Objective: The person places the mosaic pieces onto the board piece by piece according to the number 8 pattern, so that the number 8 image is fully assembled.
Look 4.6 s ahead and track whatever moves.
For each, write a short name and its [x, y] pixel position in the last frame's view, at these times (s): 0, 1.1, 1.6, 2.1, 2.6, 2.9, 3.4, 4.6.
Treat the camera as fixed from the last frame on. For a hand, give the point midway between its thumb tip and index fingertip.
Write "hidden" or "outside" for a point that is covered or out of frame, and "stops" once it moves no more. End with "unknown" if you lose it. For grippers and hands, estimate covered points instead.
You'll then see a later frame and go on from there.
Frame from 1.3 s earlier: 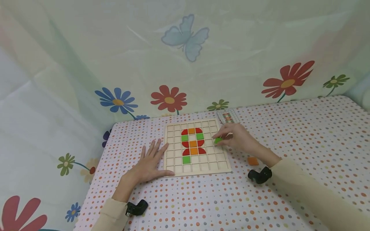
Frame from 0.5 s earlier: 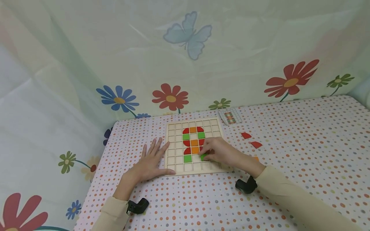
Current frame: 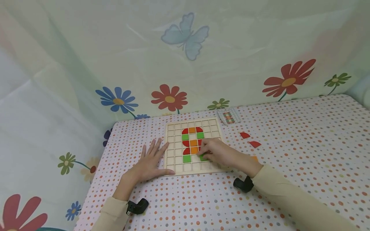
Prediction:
red quarter-circle mosaic tile: [254, 144] [254, 144] [254, 144] [254, 143] [257, 143] [255, 142] [221, 152] [203, 166]
right hand: [208, 158] [212, 159] [253, 145] [261, 144] [264, 145] [258, 145] [225, 156] [210, 163]

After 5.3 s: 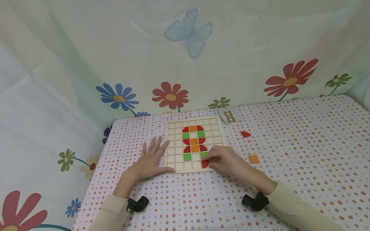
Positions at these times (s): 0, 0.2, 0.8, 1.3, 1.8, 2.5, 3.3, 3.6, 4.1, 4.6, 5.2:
orange square mosaic tile: [254, 159] [254, 159] [255, 159] [256, 160] [242, 158] [196, 161] [196, 165] stops
right hand: [215, 162] [228, 160] [260, 161] [261, 162] [246, 159] [202, 162] [201, 163] [202, 164] [202, 164] [229, 141] [251, 134]

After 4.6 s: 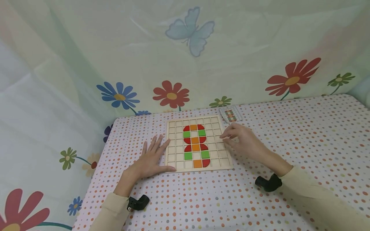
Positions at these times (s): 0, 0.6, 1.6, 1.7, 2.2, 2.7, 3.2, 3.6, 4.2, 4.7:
red quarter-circle mosaic tile: [246, 132] [246, 132] [236, 145] [235, 146] [217, 153] [192, 159] [189, 163] stops
right hand: [230, 141] [253, 134] [241, 149] [240, 150] [223, 156] [199, 160] [195, 161] stops

